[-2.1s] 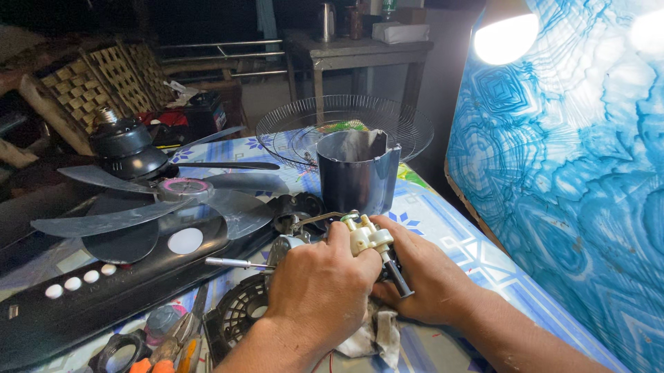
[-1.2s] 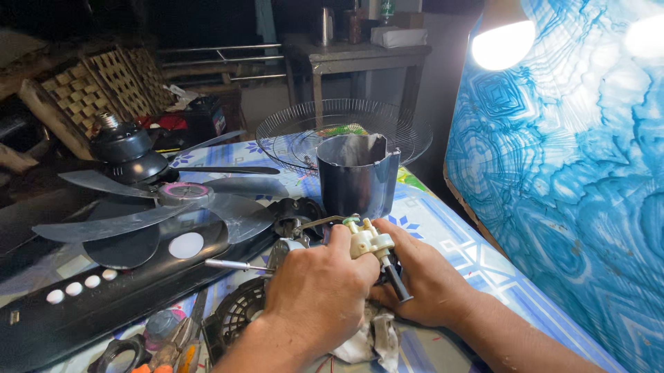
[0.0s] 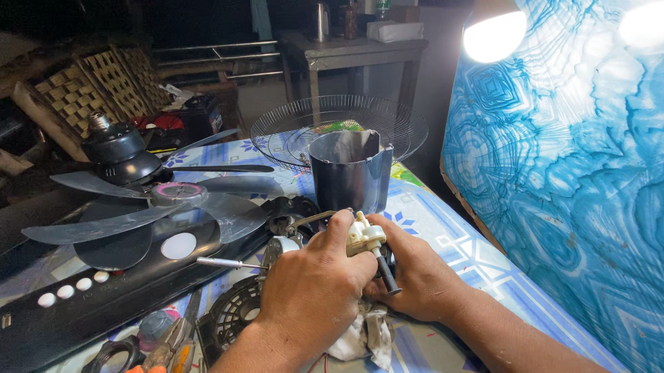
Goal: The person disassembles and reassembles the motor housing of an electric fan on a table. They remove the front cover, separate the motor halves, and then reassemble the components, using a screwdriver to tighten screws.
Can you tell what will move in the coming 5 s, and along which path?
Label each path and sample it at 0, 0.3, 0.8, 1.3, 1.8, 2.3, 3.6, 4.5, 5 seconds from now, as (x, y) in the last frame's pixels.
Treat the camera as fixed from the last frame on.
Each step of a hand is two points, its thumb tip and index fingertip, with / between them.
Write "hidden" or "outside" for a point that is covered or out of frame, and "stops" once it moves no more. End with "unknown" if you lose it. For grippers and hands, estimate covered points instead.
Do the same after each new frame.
left hand: (363, 278)/(366, 266) (355, 275)/(357, 264) (363, 278)/(362, 266) (364, 280)/(360, 264) (362, 279)/(364, 264) (366, 281)/(368, 257) (372, 283)/(370, 257) (367, 279)/(364, 256) (354, 269)/(356, 245)

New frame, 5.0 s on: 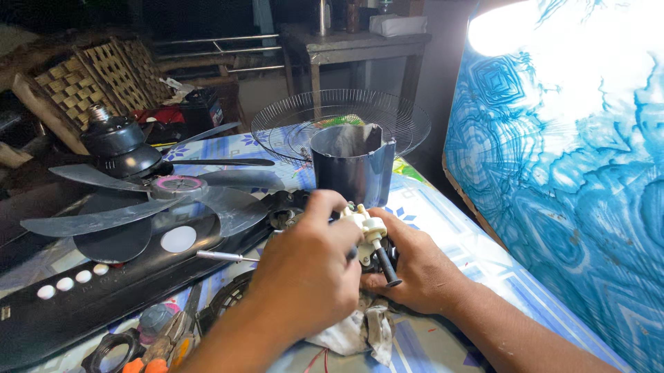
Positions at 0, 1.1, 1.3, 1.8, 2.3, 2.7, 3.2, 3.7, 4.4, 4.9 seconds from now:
black-handled screwdriver: hidden (344, 224) (343, 224) (356, 228) (358, 223) (347, 217) (340, 223) (353, 230) (361, 230) (367, 230)
left hand: (355, 262)/(357, 238) (380, 229)/(373, 228) (374, 237)/(366, 233) (377, 243)/(370, 230) (377, 235)/(354, 225) (369, 220)/(346, 218) (358, 236)/(347, 211) (375, 264)/(352, 219) (344, 253)/(360, 220) (372, 246)/(358, 229)

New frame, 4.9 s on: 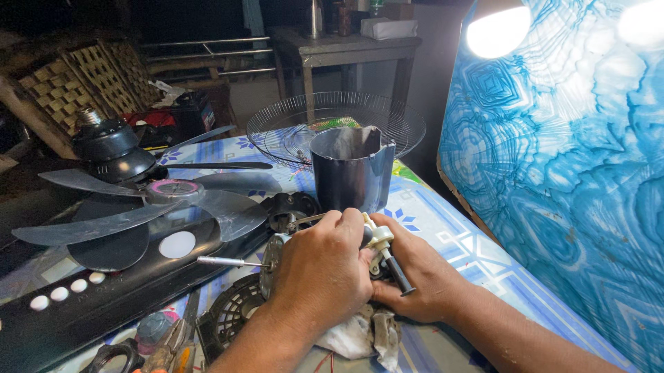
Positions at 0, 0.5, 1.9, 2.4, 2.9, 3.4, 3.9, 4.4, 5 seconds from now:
fan motor assembly with cream gearbox: (378, 249) (379, 249) (375, 246) (372, 248) (376, 252) (384, 266) (382, 263) (380, 259) hidden
black-handled screwdriver: (365, 235) (363, 236) (355, 232) (359, 220) (362, 214) (370, 235) (377, 241) (371, 224) (375, 243)
left hand: (370, 251)/(357, 234) (372, 255)/(359, 236) (365, 243)/(359, 232) (377, 209)/(365, 214) (390, 215)/(367, 212) (399, 255)/(366, 232) (424, 257)/(366, 245) (401, 234)/(364, 208) (399, 236)/(371, 232)
right hand: (364, 289)/(359, 221) (363, 290)/(360, 221) (356, 283)/(360, 223) (350, 286)/(357, 220) (355, 283)/(357, 222) (363, 285)/(357, 232) (372, 289)/(358, 244) (365, 285)/(353, 242) (363, 293)/(354, 237)

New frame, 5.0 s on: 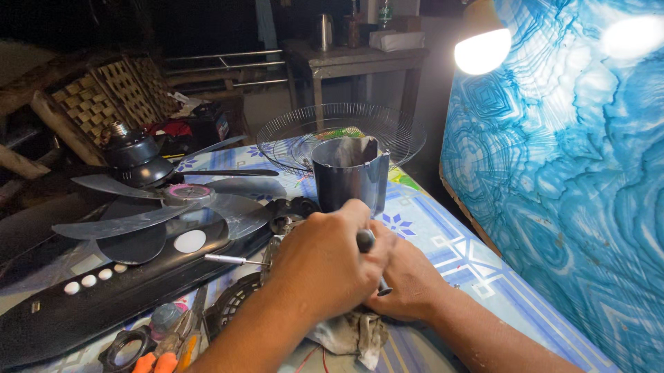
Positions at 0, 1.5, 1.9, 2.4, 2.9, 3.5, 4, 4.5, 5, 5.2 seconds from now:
black-handled screwdriver: (365, 241) (323, 280) (325, 277) (328, 286) (333, 286) (320, 275) (328, 279) (335, 283) (342, 287) (337, 297)
left hand: (387, 235)/(362, 232) (313, 283)/(317, 281) (321, 280)/(326, 283) (325, 292)/(324, 287) (327, 289)/(317, 312) (341, 311)/(325, 307) (321, 322)/(321, 309) (336, 295)/(336, 307) (340, 282)/(339, 299) (331, 292)/(334, 310)
right hand: (358, 290)/(350, 238) (378, 247)/(362, 227) (380, 235)/(367, 211) (378, 237)/(364, 205) (377, 238)/(364, 205) (374, 239)/(361, 207) (372, 243)/(359, 206) (375, 240)/(358, 208) stops

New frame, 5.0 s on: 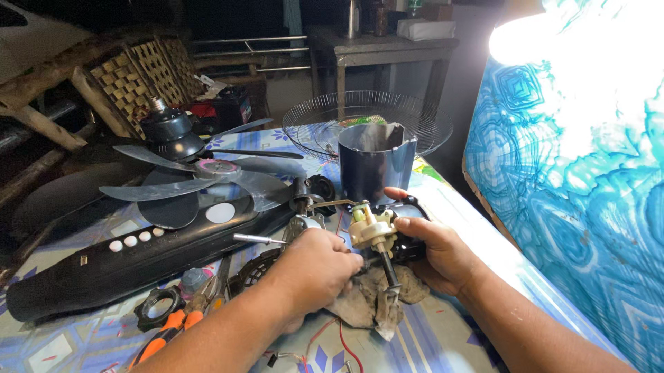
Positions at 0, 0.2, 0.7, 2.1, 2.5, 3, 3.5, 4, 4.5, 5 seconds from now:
black-handled screwdriver: (364, 263) (358, 274) hidden hidden (358, 259) (361, 260) (364, 261) (368, 258) (359, 265) (350, 271)
left hand: (363, 259)/(360, 274) (353, 268)/(355, 285) (350, 288)/(351, 260) (350, 282)/(348, 272) (363, 273)/(340, 276) (343, 296)/(344, 279) (361, 264)/(352, 287) (364, 273)/(346, 269) (344, 292)/(344, 273) (355, 258)/(353, 282)

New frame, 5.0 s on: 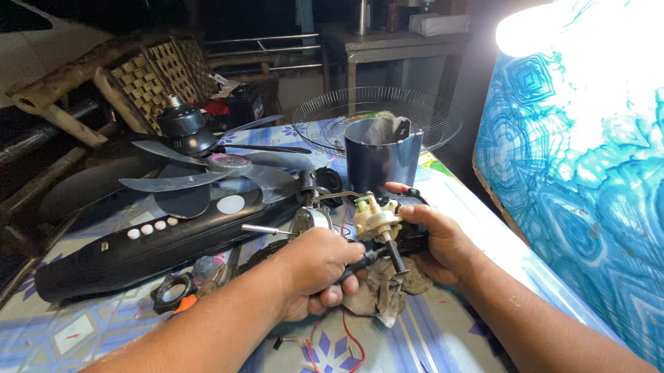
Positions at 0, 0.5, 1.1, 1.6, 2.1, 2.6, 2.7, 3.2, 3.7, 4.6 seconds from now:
fan motor assembly with cream gearbox: (385, 223) (381, 225) (383, 229) (378, 227) (379, 225) (373, 233) (375, 232) (382, 230) (379, 225) (377, 221)
black-handled screwdriver: (355, 265) (375, 255) hidden hidden hidden (316, 172) (311, 181) (339, 207) (324, 201) (309, 212)
left hand: (360, 252)/(358, 275) (355, 278)/(349, 266) (352, 278)/(351, 255) (345, 285)/(341, 280) (338, 262)/(339, 238) (325, 176)/(327, 198) (321, 187)/(326, 204) (344, 219)/(351, 222) (330, 211)/(335, 213) (316, 222)/(303, 205)
right hand: (405, 208)/(384, 185) (400, 211)/(380, 188) (399, 213)/(383, 187) (397, 214)/(379, 186) (401, 209)/(378, 190) (400, 208)/(373, 217) (402, 209)/(379, 209) (410, 202)/(390, 210) (390, 226)/(395, 195) (394, 248)/(394, 180)

